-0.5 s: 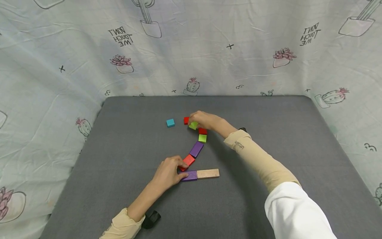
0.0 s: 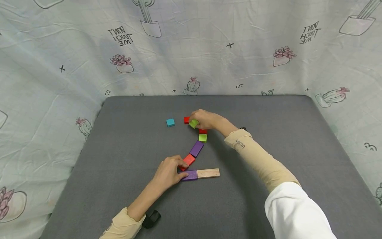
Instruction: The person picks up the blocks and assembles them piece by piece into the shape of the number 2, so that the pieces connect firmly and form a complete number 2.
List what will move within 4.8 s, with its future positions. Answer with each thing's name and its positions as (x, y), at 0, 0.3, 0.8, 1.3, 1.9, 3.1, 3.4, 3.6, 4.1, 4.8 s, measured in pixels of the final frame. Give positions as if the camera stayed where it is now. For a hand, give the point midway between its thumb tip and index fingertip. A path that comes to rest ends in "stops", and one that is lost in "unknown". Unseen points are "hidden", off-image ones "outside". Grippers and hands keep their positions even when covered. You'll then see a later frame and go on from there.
small green block: (193, 123) (201, 121) (202, 122) (202, 122) (202, 124) stops
right hand: (191, 126) (198, 122) (200, 125) (200, 124) (198, 125) (195, 122) (186, 121) (185, 121) (178, 123) (182, 126)

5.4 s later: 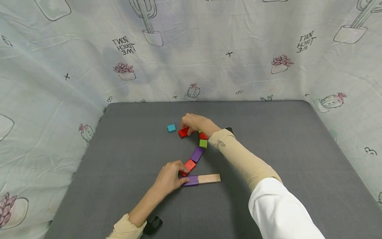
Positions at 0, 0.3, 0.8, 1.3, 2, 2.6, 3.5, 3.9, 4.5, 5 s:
small blue block: (171, 128) (171, 128) (171, 128) (171, 128) (171, 128) (171, 128) (170, 129) (172, 129) (174, 133) (177, 134)
right hand: (183, 133) (183, 133) (185, 132) (186, 131) (187, 129) (186, 128) (167, 130) (170, 131) (171, 136) (174, 136)

